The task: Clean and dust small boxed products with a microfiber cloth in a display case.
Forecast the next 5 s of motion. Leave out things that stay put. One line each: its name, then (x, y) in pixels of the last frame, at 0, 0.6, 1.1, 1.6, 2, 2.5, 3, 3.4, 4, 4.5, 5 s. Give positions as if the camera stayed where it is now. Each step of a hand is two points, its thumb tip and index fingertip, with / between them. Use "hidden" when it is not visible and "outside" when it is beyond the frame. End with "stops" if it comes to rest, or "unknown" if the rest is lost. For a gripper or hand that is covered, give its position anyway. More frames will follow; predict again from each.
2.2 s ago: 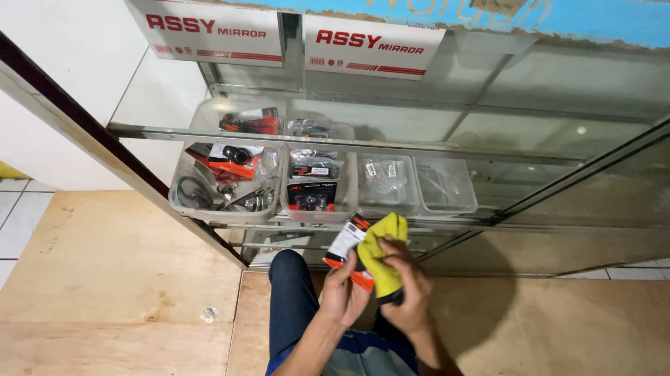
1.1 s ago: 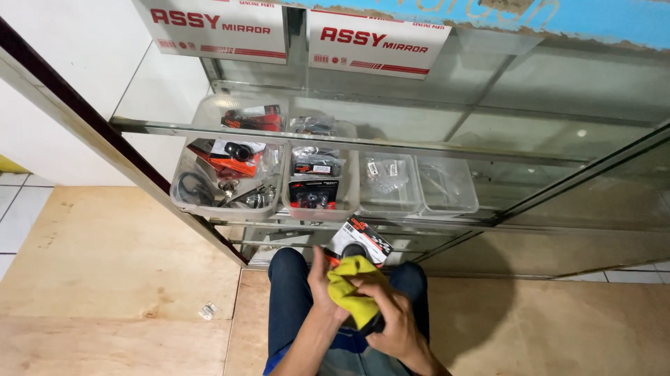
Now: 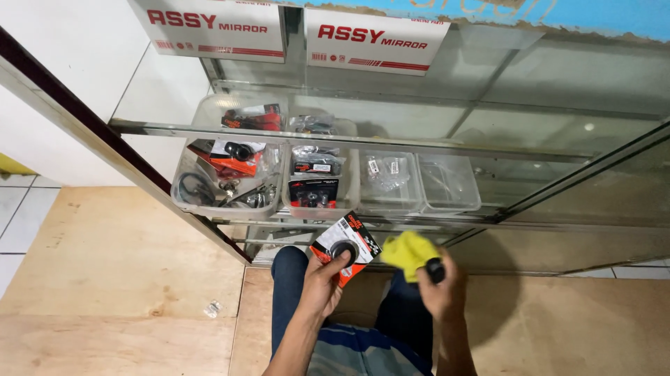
yellow microfiber cloth: (411, 255) (396, 263) (377, 269) (387, 274) (386, 311) (366, 313) (373, 314) (372, 315) (373, 311) stops
orange-white carded pack with black round cap: (345, 249) (344, 250) (347, 257) (353, 260) (350, 254) (353, 255) (312, 220) (322, 193) (319, 194) (318, 190) (310, 191)
left hand: (347, 254)/(348, 238) (338, 256)/(337, 238) (332, 249)/(349, 244) (340, 252)/(355, 247) (328, 246)/(345, 239) (339, 253)/(349, 247) (312, 236)/(303, 205) (300, 205)/(322, 185) (299, 202)/(327, 185) (296, 208)/(318, 178) (208, 169)/(202, 149)
right hand: (416, 270)/(424, 249) (398, 279)/(408, 258) (385, 286)/(383, 267) (400, 279)/(401, 260) (394, 316)/(391, 296) (373, 321)/(374, 301) (381, 322)/(378, 303) (380, 322)/(384, 298) (381, 320)/(384, 297) stops

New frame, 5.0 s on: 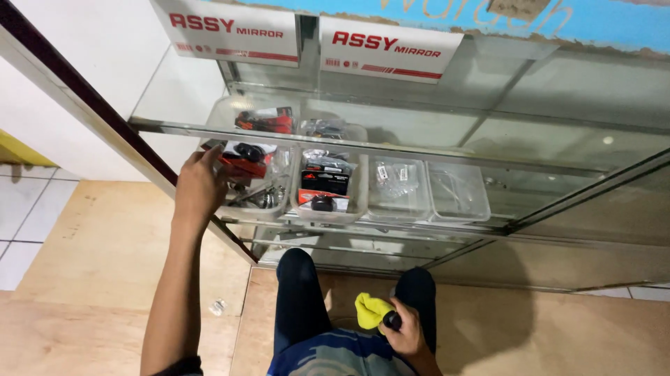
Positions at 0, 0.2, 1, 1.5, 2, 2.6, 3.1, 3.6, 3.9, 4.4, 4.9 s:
yellow microfiber cloth: (374, 311) (372, 313) (408, 289) (364, 292) (384, 269) (423, 277) (351, 291) (389, 248) (361, 284) (412, 253) (360, 293)
orange-white carded pack with black knob: (245, 158) (244, 155) (276, 260) (346, 249) (362, 261) (364, 260) (369, 255) (372, 274) (370, 254) (372, 266) (364, 252)
left hand: (221, 163)/(216, 143) (249, 155)/(230, 142) (249, 266)/(268, 220) (318, 240)/(342, 216) (326, 247)/(366, 226) (320, 243)/(365, 223) (321, 244)/(369, 223) (345, 256)/(384, 249) (329, 245)/(375, 228) (340, 248)/(379, 234) (320, 238)/(369, 219)
right hand: (381, 320)/(384, 297) (379, 324)/(383, 299) (422, 298)/(411, 281) (367, 306)/(369, 281) (394, 289)/(401, 260) (430, 292)/(436, 266) (361, 313)/(355, 283) (396, 274)/(407, 247) (357, 311)/(359, 274) (417, 269)/(432, 240) (359, 316)/(360, 293)

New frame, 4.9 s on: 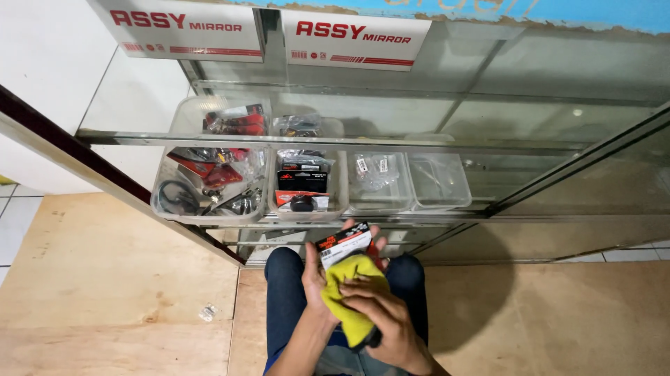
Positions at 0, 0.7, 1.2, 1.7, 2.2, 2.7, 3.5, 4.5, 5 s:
yellow microfiber cloth: (350, 295) (373, 280) (422, 263) (356, 320) (366, 264) (432, 257) (415, 263) (435, 246) (344, 279)
orange-white carded pack with black knob: (350, 254) (347, 259) (345, 251) (343, 245) (343, 254) (355, 257) (346, 253) (352, 255) (337, 245)
left hand: (305, 243)/(352, 219) (313, 245)/(363, 231) (321, 248)/(348, 230) (322, 246)/(349, 237) (301, 255)/(354, 230) (294, 259)/(345, 222) (284, 251)/(335, 216) (294, 247)/(347, 216) (291, 240)/(362, 226)
right hand: (350, 318)/(349, 295) (379, 301)/(382, 274) (430, 281)/(438, 261) (377, 349)/(368, 311) (365, 300)/(365, 263) (432, 273)/(445, 250) (422, 278)/(421, 257) (439, 259)/(445, 239) (348, 309)/(341, 281)

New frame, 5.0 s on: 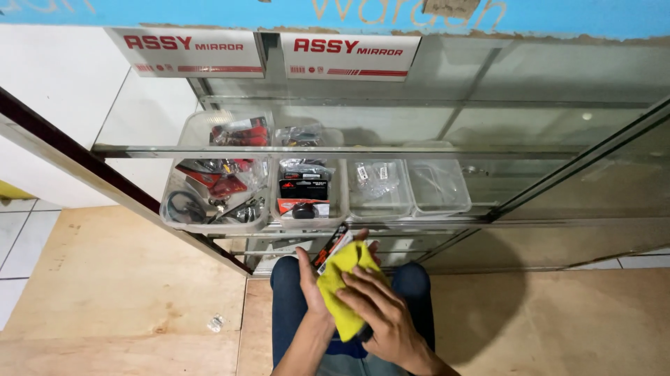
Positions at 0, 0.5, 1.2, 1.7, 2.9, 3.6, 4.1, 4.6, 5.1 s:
yellow microfiber cloth: (345, 285) (396, 266) (418, 258) (356, 301) (431, 291) (370, 317) (354, 263) (402, 294) (351, 293)
orange-white carded pack with black knob: (339, 252) (347, 263) (363, 273) (354, 257) (355, 271) (354, 256) (351, 253) (347, 249) (349, 248)
left hand: (294, 247)/(363, 233) (325, 263)/(351, 225) (332, 264)/(372, 241) (304, 250)/(359, 226) (304, 256)/(364, 237) (297, 244)/(364, 224) (313, 247)/(366, 230) (289, 247)/(349, 213) (297, 247)/(352, 220)
right hand: (350, 316)/(343, 287) (408, 279)/(421, 256) (422, 275)/(430, 250) (364, 345)/(365, 302) (416, 323)/(426, 292) (383, 332)/(377, 302) (351, 294)/(350, 266) (396, 300)/(390, 268) (366, 328)/(360, 290)

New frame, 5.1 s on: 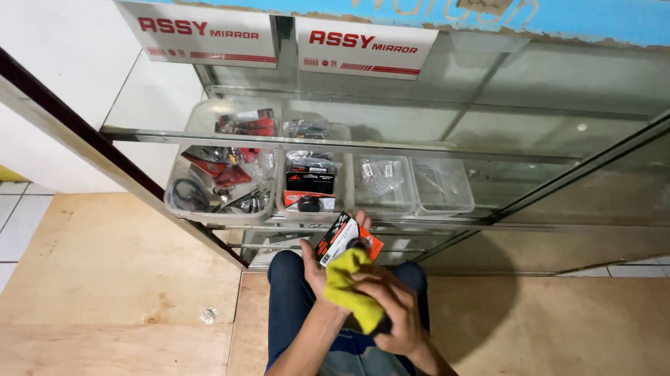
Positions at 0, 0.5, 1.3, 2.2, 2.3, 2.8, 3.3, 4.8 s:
yellow microfiber cloth: (351, 288) (377, 238) (392, 236) (396, 234) (352, 237) (373, 303) (358, 271) (400, 238)
orange-white carded pack with black knob: (349, 243) (359, 265) (355, 262) (350, 257) (350, 269) (340, 250) (334, 251) (361, 263)
left hand: (296, 241)/(352, 215) (311, 248)/(367, 233) (298, 255)/(357, 231) (292, 248)/(344, 216) (311, 252)/(350, 231) (290, 239)/(342, 215) (290, 241)/(340, 212) (313, 241)/(368, 229)
right hand: (365, 323)/(360, 286) (389, 259)/(391, 225) (397, 255)/(405, 226) (395, 249)/(402, 221) (370, 263)/(368, 230) (393, 309)/(386, 282) (365, 289)/(365, 263) (402, 254)/(407, 226)

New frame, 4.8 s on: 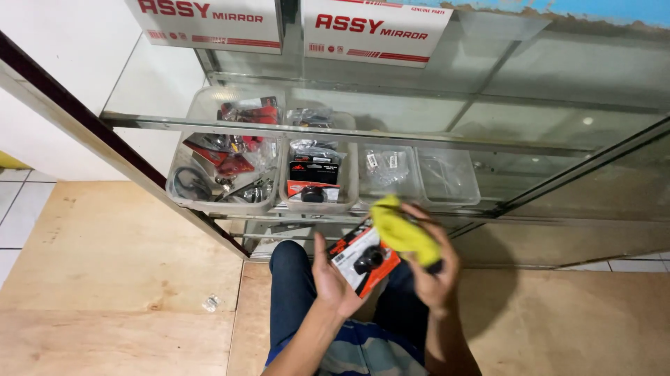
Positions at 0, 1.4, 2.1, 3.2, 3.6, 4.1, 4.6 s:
yellow microfiber cloth: (404, 232) (343, 276) (352, 253) (353, 266) (420, 255) (383, 247) (384, 303)
orange-white carded pack with black knob: (363, 257) (353, 238) hidden (360, 228) (350, 244) (360, 255) (351, 245)
left hand: (315, 233)/(371, 222) (307, 228)/(355, 203) (313, 236)/(366, 221) (316, 228)/(366, 208) (301, 230)/(352, 204) (330, 236)/(368, 227) (309, 230)/(358, 212)
right hand: (406, 248)/(411, 219) (350, 303)/(351, 269) (348, 286)/(355, 255) (350, 292)/(356, 271) (431, 266)/(434, 252) (383, 270)/(390, 236) (398, 304)/(397, 278)

